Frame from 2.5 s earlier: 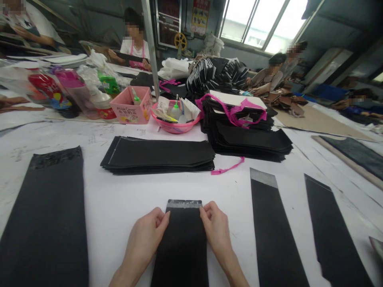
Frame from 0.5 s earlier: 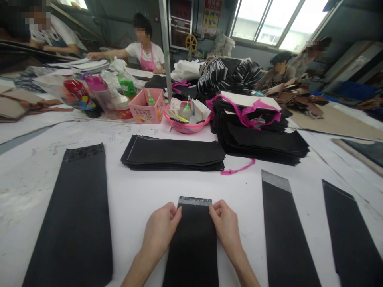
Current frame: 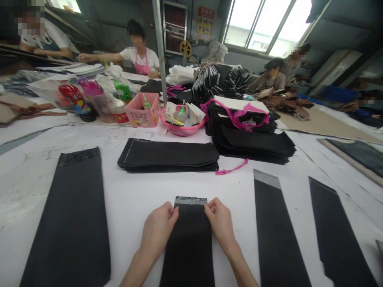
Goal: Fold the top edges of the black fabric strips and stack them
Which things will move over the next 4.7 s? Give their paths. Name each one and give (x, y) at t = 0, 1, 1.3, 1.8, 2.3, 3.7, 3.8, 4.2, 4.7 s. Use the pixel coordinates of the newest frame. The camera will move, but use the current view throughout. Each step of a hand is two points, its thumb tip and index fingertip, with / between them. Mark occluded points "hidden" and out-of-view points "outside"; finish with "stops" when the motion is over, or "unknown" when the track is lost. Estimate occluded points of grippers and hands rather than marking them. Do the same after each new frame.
black fabric strip: (189, 242) (190, 251) (189, 251) (190, 252) (189, 254) (190, 251) (190, 251) (190, 249) (191, 248)
left hand: (175, 208)/(171, 219) (180, 215)/(185, 212) (180, 216)/(185, 212) (179, 204)/(189, 194) (182, 208)/(190, 201) (180, 208)/(190, 199) (180, 208)/(190, 199) (174, 208)/(185, 200) (168, 210)/(179, 201)
right hand: (207, 205)/(209, 211) (212, 202)/(213, 206) (201, 201)/(198, 197) (196, 201)/(194, 197) (195, 203)/(194, 204) (200, 206)/(197, 205) (200, 206)/(197, 204) (204, 205)/(200, 205) (207, 206)/(204, 205)

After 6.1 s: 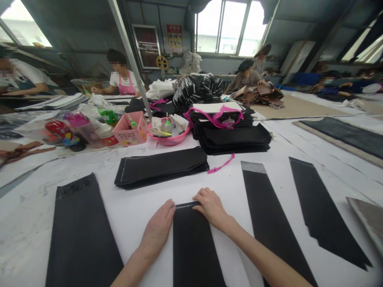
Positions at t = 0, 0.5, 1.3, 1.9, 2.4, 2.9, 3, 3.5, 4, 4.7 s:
black fabric strip: (195, 245) (198, 248) (197, 254) (192, 235) (190, 250) (187, 269) outside outside outside outside
left hand: (170, 214)/(176, 206) (169, 211)/(170, 202) (179, 217)/(182, 206) (177, 219)/(171, 206) unknown
right hand: (195, 205)/(195, 200) (199, 207)/(197, 204) (202, 215)/(199, 203) (199, 217)/(201, 216) unknown

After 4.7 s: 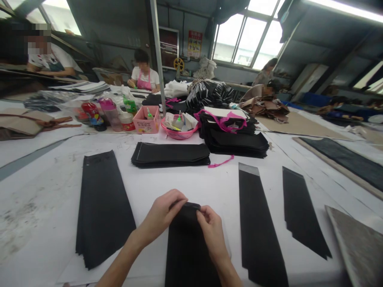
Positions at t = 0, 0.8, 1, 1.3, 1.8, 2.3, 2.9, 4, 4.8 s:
black fabric strip: (189, 246) (187, 235) (188, 235) (188, 233) (189, 233) (188, 232) (188, 235) (189, 243) (190, 223)
left hand: (184, 202)/(186, 205) (181, 206)/(182, 206) (180, 205)/(182, 205) (181, 206)/(178, 210) (183, 207)/(179, 211) (187, 207)/(189, 203) (188, 210)/(190, 208) (190, 217)/(191, 214) (182, 198)/(182, 186)
right hand: (196, 210)/(195, 214) (201, 208)/(199, 208) (204, 206)/(203, 201) (205, 205)/(205, 194) (203, 204)/(200, 196) (205, 205)/(197, 198) (205, 208)/(195, 205) (202, 210)/(199, 213) (197, 196)/(195, 199)

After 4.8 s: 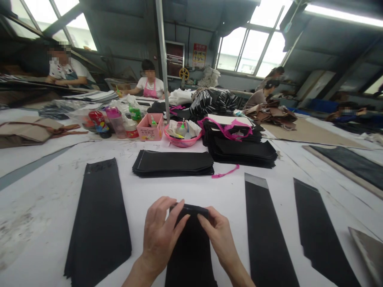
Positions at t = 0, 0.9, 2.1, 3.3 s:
left hand: (183, 214)/(182, 201) (187, 212)/(190, 214) stops
right hand: (199, 214)/(197, 216) (195, 220)/(198, 230) (197, 220)/(194, 221) (195, 212)/(197, 219)

